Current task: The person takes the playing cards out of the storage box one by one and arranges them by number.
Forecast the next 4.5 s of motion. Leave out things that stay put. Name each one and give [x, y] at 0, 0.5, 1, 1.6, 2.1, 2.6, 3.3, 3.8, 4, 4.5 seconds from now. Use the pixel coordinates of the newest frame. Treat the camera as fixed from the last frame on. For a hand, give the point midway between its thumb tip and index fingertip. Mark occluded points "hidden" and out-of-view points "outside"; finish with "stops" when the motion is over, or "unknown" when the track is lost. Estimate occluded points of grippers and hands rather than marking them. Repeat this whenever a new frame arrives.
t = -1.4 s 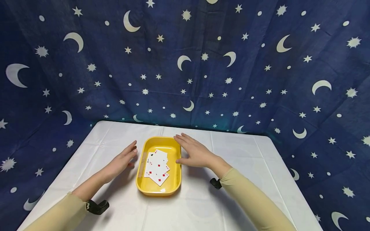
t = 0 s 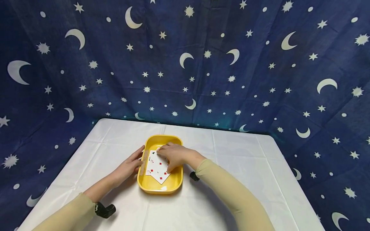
ace of diamonds card: [160, 164] [160, 164] [161, 165] [160, 164] [176, 150] [203, 144] [208, 157] stops
right hand: [162, 163] [161, 165] [162, 166] [161, 165] [177, 151] [204, 146] [209, 158] stops

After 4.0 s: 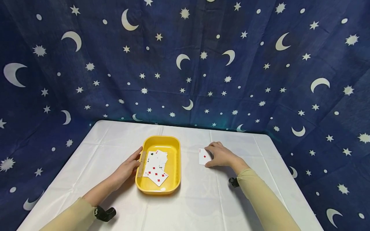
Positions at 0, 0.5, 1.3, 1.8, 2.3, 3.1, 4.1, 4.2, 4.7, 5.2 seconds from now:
five of diamonds card: [156, 175] [156, 175] [156, 175] [156, 175] [156, 175] [156, 174] [157, 174] [157, 172] [163, 158] [186, 149]
right hand: [206, 158] [206, 158] [194, 147] [175, 155] [162, 167] [159, 173] [160, 175] [160, 174] [167, 161] [189, 152]

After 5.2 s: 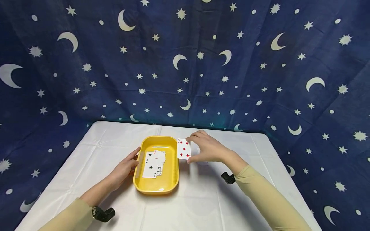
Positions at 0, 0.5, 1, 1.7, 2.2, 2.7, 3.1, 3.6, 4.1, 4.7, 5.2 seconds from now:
five of diamonds card: [184, 149] [202, 158] [207, 167] [205, 176] stops
right hand: [187, 151] [206, 161] [211, 170] [208, 179] [208, 179] [209, 179] [209, 178] [204, 165] [181, 158] [160, 162] [155, 167]

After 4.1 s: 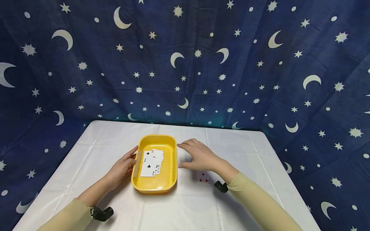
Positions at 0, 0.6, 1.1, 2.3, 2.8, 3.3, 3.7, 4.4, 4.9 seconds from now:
ace of clubs card: [149, 166] [149, 166] [149, 166] [148, 166] [151, 161] [166, 150] [185, 143] [210, 146] [216, 152]
right hand: [179, 156] [158, 161] [153, 166] [152, 170] [155, 164] [169, 152] [188, 144] [213, 147] [219, 152]

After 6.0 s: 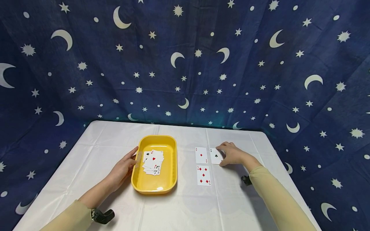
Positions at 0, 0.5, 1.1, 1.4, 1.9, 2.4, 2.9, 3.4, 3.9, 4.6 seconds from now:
right hand: [219, 157] [219, 158] [219, 156] [218, 149] [203, 144] [178, 148] [158, 155] [154, 159] [155, 163] [155, 162]

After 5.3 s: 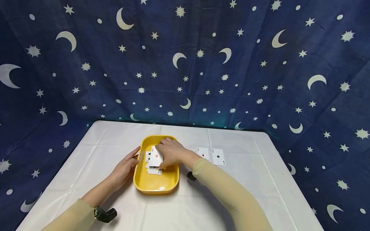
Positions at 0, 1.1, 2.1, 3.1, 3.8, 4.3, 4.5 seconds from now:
ace of hearts card: [157, 156] [178, 146] [212, 143] [234, 156] stops
right hand: [158, 159] [180, 146] [215, 144] [238, 157] stops

